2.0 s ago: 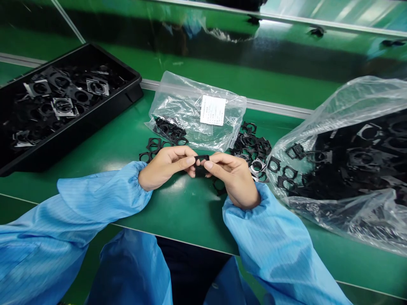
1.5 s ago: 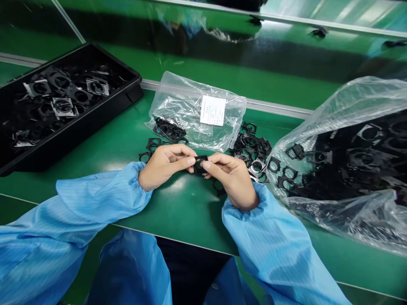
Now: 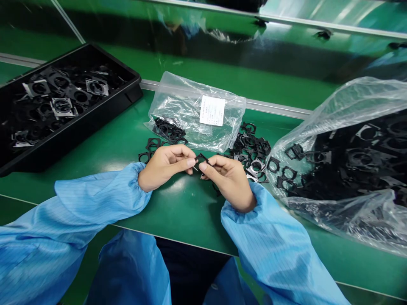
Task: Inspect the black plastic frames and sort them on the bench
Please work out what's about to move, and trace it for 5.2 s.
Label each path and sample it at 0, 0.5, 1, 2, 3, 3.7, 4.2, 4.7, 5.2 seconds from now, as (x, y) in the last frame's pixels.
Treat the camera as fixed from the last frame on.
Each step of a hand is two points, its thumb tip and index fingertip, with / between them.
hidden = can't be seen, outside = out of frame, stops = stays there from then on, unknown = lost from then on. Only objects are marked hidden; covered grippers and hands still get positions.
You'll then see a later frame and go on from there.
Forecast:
black plastic frame: hidden hidden hidden (220, 164) (206, 167) (198, 164) (196, 166) (196, 168) (195, 170)
left hand: (201, 161)/(194, 162) (201, 160)/(194, 162) (200, 162)/(200, 158) (120, 102)/(123, 106) (188, 151)/(182, 148) (196, 157)/(197, 158) (196, 157)/(196, 160) (195, 162)/(198, 165) (194, 162)/(198, 166)
right hand: (195, 161)/(202, 172) (196, 159)/(203, 173) (198, 159)/(194, 168) (217, 150)/(213, 155) (211, 154)/(213, 163) (198, 163)/(203, 167) (193, 170)/(201, 171) (188, 174)/(202, 175) (191, 171)/(200, 176)

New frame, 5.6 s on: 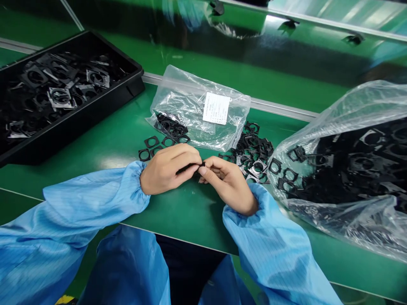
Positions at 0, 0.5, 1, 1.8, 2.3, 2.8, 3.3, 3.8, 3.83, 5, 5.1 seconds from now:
black plastic frame: (199, 167) (201, 165) (200, 164) (203, 159) (203, 165) stops
left hand: (198, 163)/(202, 164) (202, 163)/(198, 162) (200, 164)/(201, 163) (197, 161)/(204, 149) (197, 162)/(204, 161) (199, 163)/(204, 160) (197, 157)/(199, 159) stops
right hand: (195, 165)/(203, 176) (200, 161)/(201, 173) (202, 164)/(197, 164) (203, 162)/(209, 160) (207, 156)/(206, 158) (204, 162)/(200, 161) (203, 162)/(200, 162) (205, 161)/(203, 164) (205, 161)/(203, 163) (205, 162)/(207, 167) (204, 163)/(206, 166)

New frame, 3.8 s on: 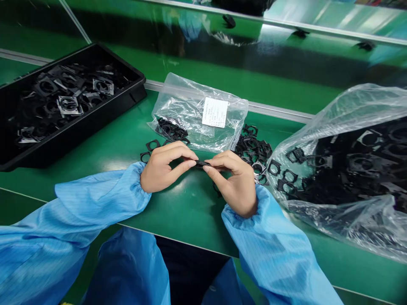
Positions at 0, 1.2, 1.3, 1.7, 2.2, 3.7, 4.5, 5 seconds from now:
left hand: (197, 159)/(197, 161) (196, 161)/(197, 162) (196, 160)/(197, 162) (196, 159)/(196, 162) (203, 166)/(197, 161) (203, 163)/(193, 166) (204, 167)/(188, 171) (205, 169)/(192, 173)
right hand: (204, 163)/(202, 165) (204, 164)/(205, 168) (203, 164)/(204, 168) (203, 161)/(204, 162) (204, 163)/(207, 162) (202, 162)/(203, 173) stops

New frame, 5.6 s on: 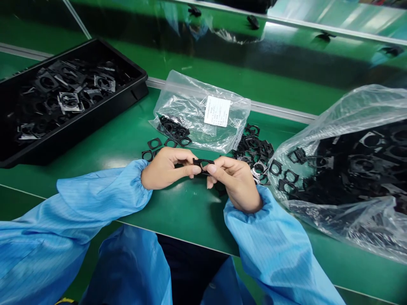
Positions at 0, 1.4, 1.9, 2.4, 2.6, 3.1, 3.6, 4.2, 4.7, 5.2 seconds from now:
left hand: (206, 169)/(194, 174) (201, 166)/(199, 167) (205, 162)/(199, 161) (205, 168)/(202, 160) (204, 163)/(194, 160) (205, 162)/(199, 159) (204, 162)/(199, 162) (202, 168)/(200, 167) stops
right hand: (204, 163)/(210, 176) (203, 166)/(203, 162) (201, 166)/(205, 162) (202, 164)/(203, 166) (197, 169)/(198, 165) (203, 164)/(201, 166) (200, 167)/(198, 166) (202, 165)/(200, 169) (203, 164)/(202, 170) (202, 164)/(203, 171)

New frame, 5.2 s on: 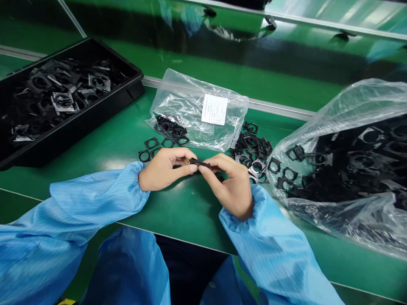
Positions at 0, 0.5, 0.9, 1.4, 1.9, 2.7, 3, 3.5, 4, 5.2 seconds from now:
left hand: (203, 169)/(197, 167) (205, 169)/(199, 167) (204, 167)/(196, 166) (204, 165)/(197, 165) (204, 167)/(198, 166) (204, 165)/(200, 165) (203, 165)/(195, 165) (204, 161)/(195, 166) (200, 156)/(196, 162) (201, 160)/(193, 161)
right hand: (200, 163)/(200, 170) (200, 163)/(201, 171) (201, 163)/(201, 170) (200, 163)/(202, 171) (200, 164)/(201, 172) (200, 164)/(200, 171) (200, 162)/(201, 170) (201, 158)/(206, 172) (198, 161)/(207, 176) (196, 160)/(207, 178)

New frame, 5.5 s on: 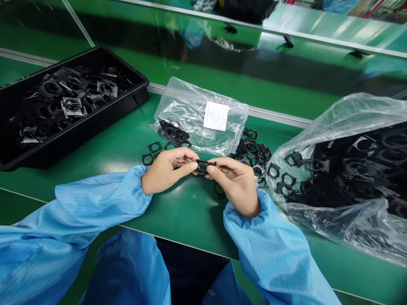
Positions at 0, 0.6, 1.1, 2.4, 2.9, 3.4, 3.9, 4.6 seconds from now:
left hand: (203, 163)/(198, 163) (202, 169)/(200, 161) (197, 169)/(200, 164) (205, 169)/(200, 174) (205, 164)/(195, 172) (204, 169)/(197, 171) (206, 169)/(199, 171) (203, 165)/(199, 165)
right hand: (203, 165)/(205, 165) (206, 166)/(203, 164) (207, 169)/(205, 171) (202, 165)/(206, 172) (206, 165)/(202, 174) (206, 167)/(205, 176) (202, 169)/(199, 164) (206, 165)/(206, 164)

